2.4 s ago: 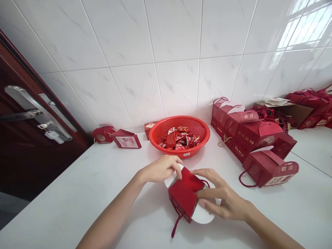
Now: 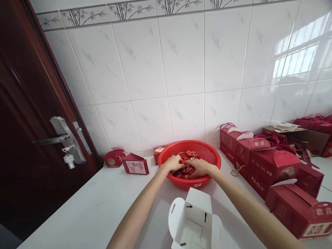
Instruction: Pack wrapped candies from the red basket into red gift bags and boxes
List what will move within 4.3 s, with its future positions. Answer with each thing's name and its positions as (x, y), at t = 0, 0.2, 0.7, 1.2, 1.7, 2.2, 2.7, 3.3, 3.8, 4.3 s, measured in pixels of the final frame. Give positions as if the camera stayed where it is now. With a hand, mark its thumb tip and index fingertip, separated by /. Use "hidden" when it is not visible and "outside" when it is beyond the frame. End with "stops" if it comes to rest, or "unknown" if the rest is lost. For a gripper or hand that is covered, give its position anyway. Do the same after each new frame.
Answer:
red candy packet with gold emblem: hidden hidden (189, 154) (186, 149) (188, 159) (187, 158) (191, 150) (194, 148) (199, 145) (198, 148)
left hand: (185, 168)/(181, 167) (181, 154)/(178, 159) (187, 154)/(185, 159) (189, 160)/(187, 158) (190, 157)/(188, 158) (188, 156)/(185, 157) (180, 171)/(177, 164) (184, 163)/(185, 159) (187, 151)/(186, 145) (191, 153)/(186, 142)
right hand: (190, 177)/(183, 166) (191, 159)/(187, 156) (193, 150)/(194, 150) (192, 152)/(191, 151) (189, 161)/(188, 162) (188, 160)/(191, 163) (193, 150)/(197, 154) (196, 148)/(199, 151) (201, 145)/(204, 147) (198, 150)/(202, 146)

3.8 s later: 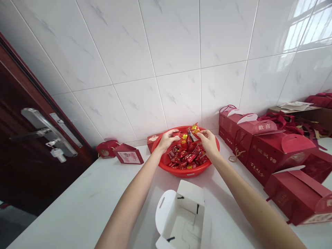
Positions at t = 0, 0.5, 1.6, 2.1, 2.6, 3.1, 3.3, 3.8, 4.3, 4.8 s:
red candy packet with gold emblem: (193, 132) (192, 135) (196, 133) (197, 133) (190, 138) stops
red candy packet with round white logo: (182, 138) (180, 140) (180, 137) (179, 142) (174, 141) (178, 142) stops
left hand: (180, 138)/(180, 132) (184, 140)/(180, 128) (183, 137)/(181, 135) (177, 146)/(174, 135) (171, 136)/(174, 136) (178, 142)/(178, 139) (177, 144)/(178, 140) (177, 145)/(178, 140) (176, 143)/(176, 139) (178, 146)/(178, 141)
right hand: (195, 131)/(199, 134) (192, 137)/(196, 133) (193, 137)/(201, 132) (195, 133)/(198, 131) (187, 138)/(192, 135) (181, 141)/(185, 136) stops

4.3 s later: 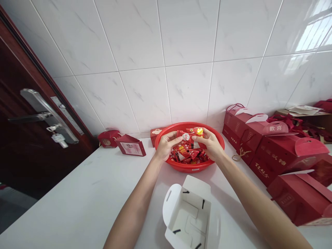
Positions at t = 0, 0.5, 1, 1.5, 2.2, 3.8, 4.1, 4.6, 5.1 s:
red candy packet with gold emblem: (198, 133) (199, 134) (199, 134) (207, 133) (205, 132) (206, 132) (206, 132) (203, 133) (203, 133)
red candy packet with round white logo: (186, 137) (187, 138) (187, 139) (193, 132) (191, 133) (192, 132) (193, 133) (192, 136) (193, 136)
white candy packet with red hearts: hidden hidden hidden hidden hidden (179, 135) (180, 126) (180, 135) (187, 136)
left hand: (184, 137)/(183, 133) (186, 141)/(185, 136) (187, 145)/(185, 136) (173, 134)/(175, 130) (173, 151)/(179, 142) (181, 135)/(181, 137) (181, 128)/(180, 130) (179, 135)/(179, 134) (182, 137)/(189, 136)
right hand: (191, 137)/(194, 131) (192, 137)/(193, 131) (192, 138)/(194, 131) (198, 133)/(203, 129) (198, 133)/(201, 129) (199, 133)/(203, 130) (200, 132)/(202, 129) (196, 135)/(200, 132) (197, 136)/(200, 132)

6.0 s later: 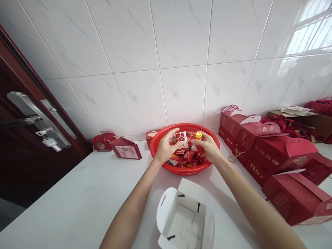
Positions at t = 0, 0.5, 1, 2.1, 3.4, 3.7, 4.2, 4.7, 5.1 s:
left hand: (183, 142)/(180, 129) (183, 141)/(181, 133) (180, 140)/(179, 132) (179, 143)/(179, 133) (175, 138)/(174, 136) (181, 140)/(177, 138) (187, 146)/(184, 143) (186, 144)/(181, 135) (185, 144)/(181, 134)
right hand: (189, 140)/(193, 136) (189, 141)/(193, 137) (188, 142)/(191, 138) (188, 146)/(191, 138) (195, 141)/(195, 136) (188, 146)/(191, 138) (186, 146)/(190, 136) (190, 137)/(193, 134) (197, 131)/(198, 131)

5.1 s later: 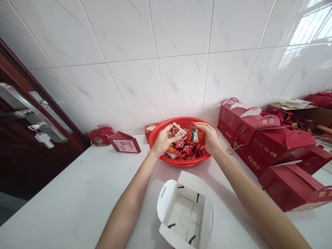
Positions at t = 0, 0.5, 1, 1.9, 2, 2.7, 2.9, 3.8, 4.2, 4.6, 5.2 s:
red candy packet with gold emblem: (197, 134) (205, 146) (210, 137) (205, 157) (204, 157) (207, 164) (205, 163) (198, 163) (204, 162) (204, 161) (208, 161)
white candy packet with red hearts: (177, 131) (178, 126) (186, 126) (182, 128) (182, 127) (179, 134) (178, 132) (179, 128) (180, 126) (181, 126) (187, 126)
left hand: (185, 138)/(180, 128) (187, 131)/(180, 125) (189, 129)/(185, 123) (183, 130)/(182, 125) (183, 129)/(183, 128) (183, 141)/(187, 139) (181, 137)/(186, 136) (183, 132)/(185, 132) (187, 136)/(184, 133) (188, 135)/(186, 132) (189, 134)/(189, 130)
right hand: (197, 125)/(197, 125) (194, 124)/(195, 135) (199, 129)/(199, 137) (190, 136)/(192, 140) (188, 136)/(192, 139) (188, 141)/(193, 148) (186, 139)/(192, 146) (182, 141)/(189, 143) (186, 139)/(194, 144) (186, 139)/(192, 142) (188, 142)/(194, 145)

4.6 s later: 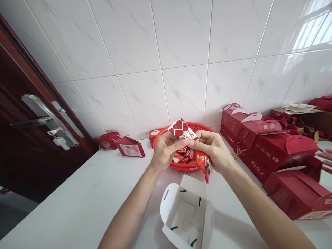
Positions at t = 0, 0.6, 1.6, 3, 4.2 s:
red candy packet with gold emblem: (203, 164) (207, 164) (212, 153) (209, 147) (193, 226)
white candy packet with red hearts: (183, 131) (188, 132) (195, 141) (187, 153) (179, 218)
left hand: (189, 140)/(187, 137) (190, 139)/(190, 135) (193, 147)/(194, 139) (194, 154)/(173, 160) (170, 188)/(178, 189)
right hand: (187, 143)/(193, 146) (189, 146)/(195, 149) (199, 132)/(203, 138) (206, 131)/(203, 133) (196, 205)/(192, 216)

